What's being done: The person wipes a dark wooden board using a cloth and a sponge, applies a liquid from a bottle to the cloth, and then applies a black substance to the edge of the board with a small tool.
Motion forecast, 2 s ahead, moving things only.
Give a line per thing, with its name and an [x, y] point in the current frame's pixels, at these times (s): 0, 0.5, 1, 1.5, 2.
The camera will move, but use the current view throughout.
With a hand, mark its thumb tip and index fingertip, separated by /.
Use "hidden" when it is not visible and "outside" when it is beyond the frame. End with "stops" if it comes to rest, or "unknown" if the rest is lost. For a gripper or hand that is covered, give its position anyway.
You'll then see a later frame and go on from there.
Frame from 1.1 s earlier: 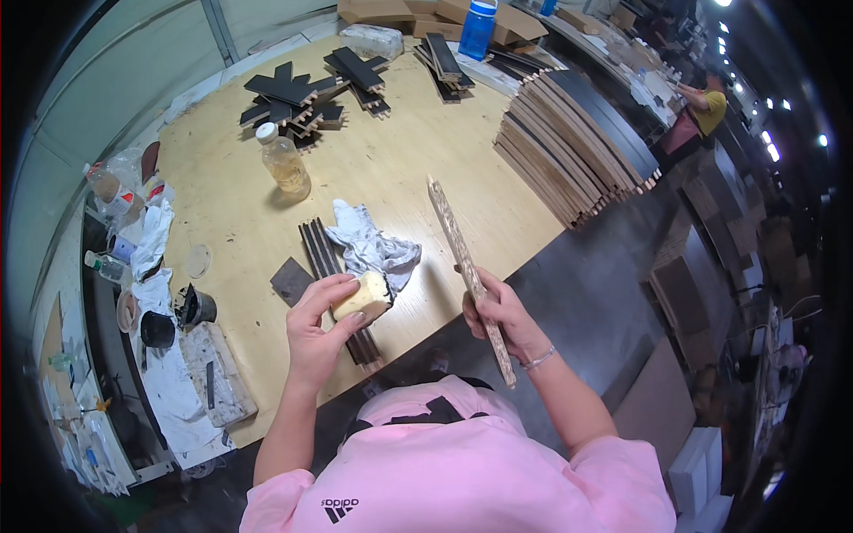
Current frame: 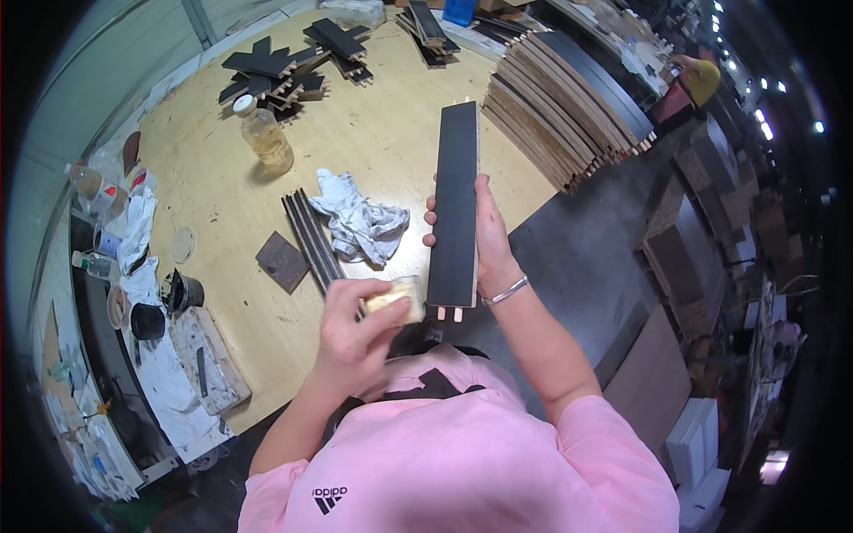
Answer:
dark wooden board with dowels: [454, 205] [442, 277] [453, 281] [460, 265] [457, 255]
yellow sponge: [397, 301] [345, 231] [353, 232] [160, 346] [166, 376]
left hand: [391, 328]/[405, 303] [353, 264]/[344, 225] [351, 263]/[348, 226] [172, 350]/[155, 339] [204, 300]/[191, 287]
right hand: [483, 175]/[443, 188] [470, 272]/[437, 309] [485, 285]/[452, 312] [489, 249]/[451, 279] [487, 238]/[443, 267]

